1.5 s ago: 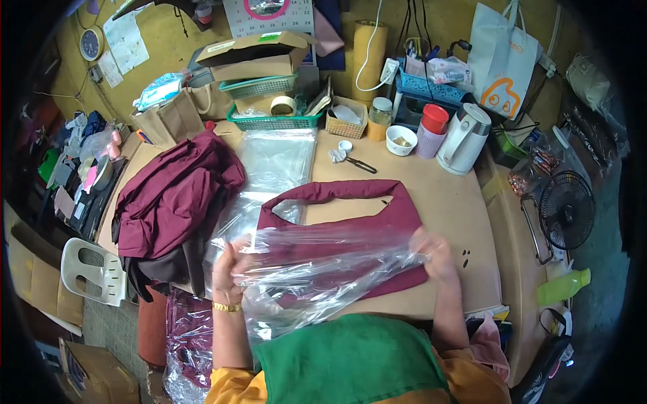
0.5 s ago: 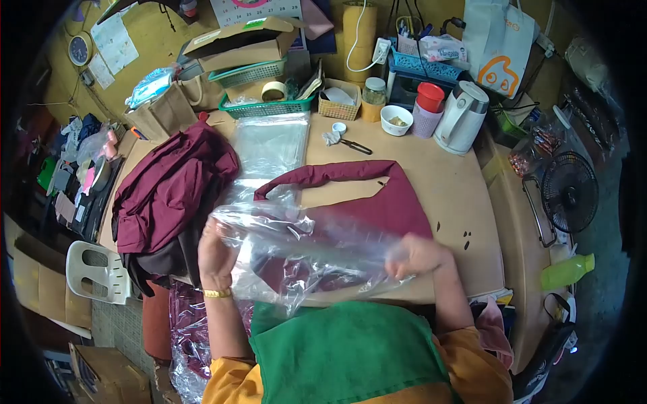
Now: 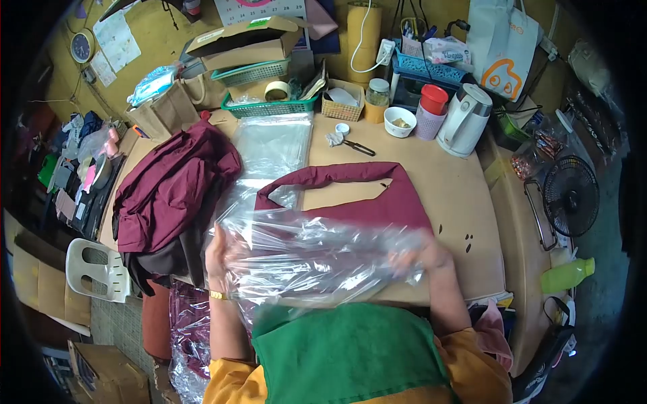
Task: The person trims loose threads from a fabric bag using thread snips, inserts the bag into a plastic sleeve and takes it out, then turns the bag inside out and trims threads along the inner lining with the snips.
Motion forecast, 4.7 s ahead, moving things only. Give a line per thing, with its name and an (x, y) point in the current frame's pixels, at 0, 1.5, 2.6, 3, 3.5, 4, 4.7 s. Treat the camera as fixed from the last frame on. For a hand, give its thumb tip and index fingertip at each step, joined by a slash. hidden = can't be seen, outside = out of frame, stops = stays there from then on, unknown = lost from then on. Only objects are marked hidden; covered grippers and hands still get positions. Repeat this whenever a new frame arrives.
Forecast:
maroon fabric shoulder bag: (346, 234) (354, 232) (360, 215) (324, 228) (352, 240) (380, 248) (310, 214)
clear plastic sleeve: (313, 261) (261, 204) (260, 226) (249, 225) (269, 220) (265, 184) (284, 204)
left hand: (228, 239)/(244, 242) (321, 242)/(302, 214) (298, 279)/(271, 243) (221, 243)/(221, 235) (273, 243)/(252, 208) (274, 167)/(294, 156) (310, 239)/(331, 215)
right hand: (402, 266)/(395, 266) (377, 258)/(386, 227) (356, 194)/(348, 184) (313, 208)/(307, 204) (352, 222)/(349, 213) (388, 232)/(394, 216) (320, 208)/(318, 193)

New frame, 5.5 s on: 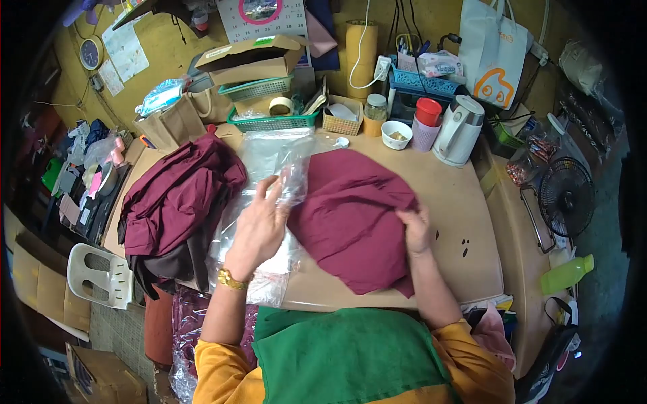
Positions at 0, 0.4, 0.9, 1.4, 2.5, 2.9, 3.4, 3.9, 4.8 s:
maroon fabric shoulder bag: (356, 217) (297, 208) (389, 193) (396, 221) (417, 209) (388, 229) (380, 233) (374, 227) (368, 223)
clear plastic sleeve: (263, 222) (295, 230) (378, 203) (379, 230) (408, 228) (390, 239) (390, 240) (383, 237) (378, 235)
left hand: (287, 201)/(287, 176) (346, 261)/(359, 226) (308, 270)/(309, 254) (332, 297)/(331, 284) (406, 310)/(412, 308) (330, 259)/(312, 229) (327, 268)/(318, 239) (314, 269)/(296, 250) (312, 221)/(290, 204)
right hand: (395, 211)/(387, 186) (330, 204)/(331, 186) (418, 169)/(422, 159) (350, 241)/(353, 215) (360, 226)/(362, 196) (350, 246)/(348, 227) (365, 199)/(371, 182) (369, 194)/(379, 174) (408, 289)/(392, 266)

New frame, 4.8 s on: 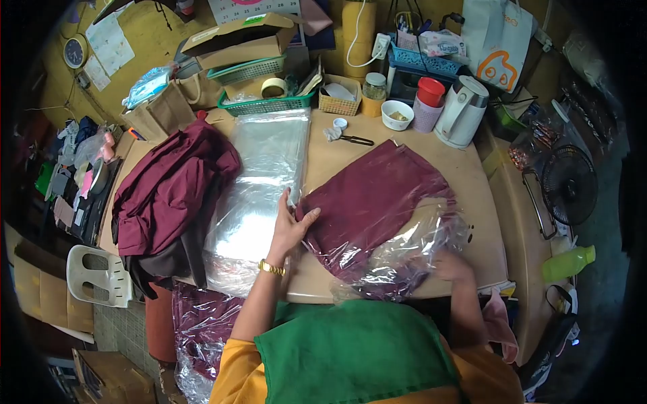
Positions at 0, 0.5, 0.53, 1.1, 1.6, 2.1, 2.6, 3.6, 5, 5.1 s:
maroon fabric shoulder bag: (372, 210) (297, 169) (294, 167) (272, 199) (287, 220) (292, 224) (298, 225) hidden (312, 214) (310, 223)
clear plastic sleeve: (382, 222) (331, 173) (330, 172) (296, 194) (339, 218) (332, 220) (338, 220) hidden (352, 215) (354, 217)
left hand: (312, 209)/(287, 191) (226, 161)/(211, 137) (215, 171)/(201, 148) (238, 249)/(220, 230) (239, 275)/(233, 262) (291, 216)/(273, 191) (289, 218)/(275, 195) unknown
right hand: (415, 279)/(397, 255) (448, 149)/(434, 145) (446, 149)/(431, 147) (333, 214)/(333, 195) (466, 227)/(464, 229) (403, 181)/(401, 171) (400, 161)/(395, 151) (396, 184)/(399, 158) (476, 243)/(476, 247) (472, 249)/(472, 251)

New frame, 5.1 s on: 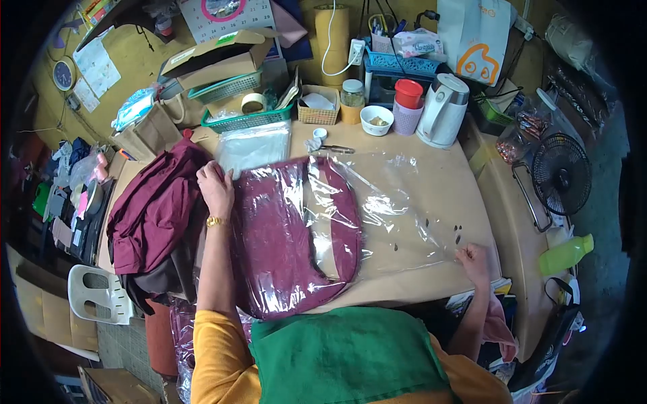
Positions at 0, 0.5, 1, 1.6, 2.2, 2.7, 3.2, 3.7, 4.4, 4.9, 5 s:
maroon fabric shoulder bag: (285, 237) (286, 237) (282, 240) (279, 251) stops
clear plastic sleeve: (334, 227) (344, 226) (328, 226) (314, 234) (322, 233) (327, 231) (324, 233) (316, 237) (308, 238) (294, 237) (293, 237)
left hand: (228, 168)/(216, 167) (278, 201)/(261, 181) (275, 200)/(258, 181) (357, 230)/(355, 201) (259, 204)/(237, 192) (239, 195)/(217, 184) (227, 197)/(214, 184) (207, 196)/(194, 181) (208, 178)/(202, 180) (207, 193)/(198, 184) (204, 190)/(191, 179)
right hand: (460, 250)/(461, 253) (345, 220)/(345, 194) (418, 207)/(423, 206) (355, 220)/(353, 213) (428, 215)/(432, 208) (454, 173)/(462, 169) (447, 181)/(452, 174) (454, 177)/(458, 177) (453, 182)/(464, 181) (443, 169)/(447, 165) (440, 170)/(444, 167)

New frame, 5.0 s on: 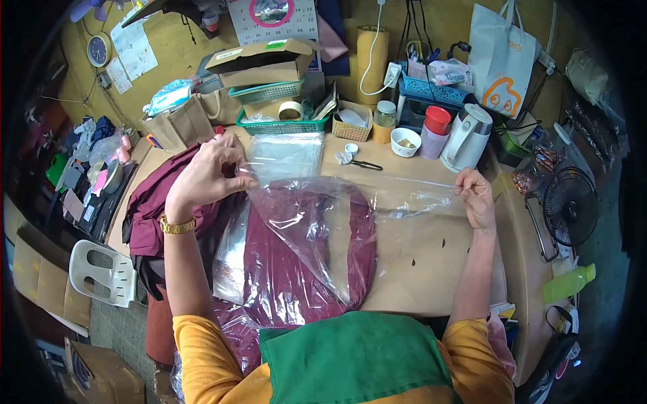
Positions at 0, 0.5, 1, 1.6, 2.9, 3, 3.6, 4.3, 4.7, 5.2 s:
clear plastic sleeve: (332, 237) (327, 246) (319, 248) stops
left hand: (252, 183)/(239, 170) (338, 206)/(317, 192) (368, 228)/(357, 221) (346, 231)/(359, 207) (350, 243)/(350, 232) (347, 244)/(349, 236) (352, 243)/(356, 234) (359, 238)/(363, 232) (357, 241)/(361, 232) (358, 236)/(356, 232)
right hand: (464, 192)/(467, 189) (410, 194)/(411, 192) (352, 231)/(353, 223) (378, 203)/(379, 208) (377, 215)/(366, 197) (379, 216)/(371, 195) (355, 216)/(358, 196) (371, 221)/(356, 198) (377, 209)/(360, 197) (362, 222)/(357, 199)

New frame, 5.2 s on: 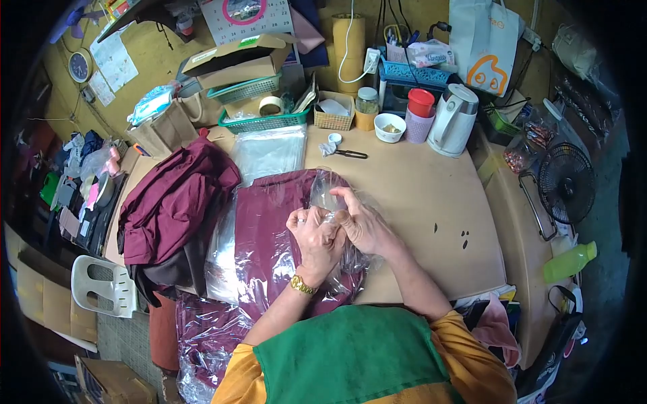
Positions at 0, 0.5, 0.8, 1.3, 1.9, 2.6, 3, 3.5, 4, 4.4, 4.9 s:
maroon fabric shoulder bag: (280, 242) (280, 242) (280, 242) (280, 242) (280, 242) (280, 242) (280, 242) (280, 242) (280, 242) (280, 242) (297, 231)
clear plastic sleeve: (299, 242) (303, 241) (302, 240) (298, 243) (297, 240) (298, 240) (298, 240) (299, 239) (301, 239) (331, 231) (329, 229)
left hand: (342, 227)/(339, 223) (338, 229)/(329, 230) (331, 230)/(325, 236) (346, 247)/(334, 218) (339, 228)/(341, 223) (348, 237)/(344, 231) (345, 240)/(341, 229) (358, 244)/(359, 228) (354, 234)/(349, 234) (304, 232)/(293, 214) (313, 251)/(296, 227)
right hand: (342, 213)/(338, 189) (362, 193)/(370, 178) (355, 214)/(356, 205) (354, 208)/(343, 213) (354, 227)/(351, 221) (351, 225)/(354, 222) (356, 232)/(357, 227) (367, 225)/(361, 231) (371, 222)/(369, 224) (442, 191)/(444, 192) (403, 222)/(413, 217)

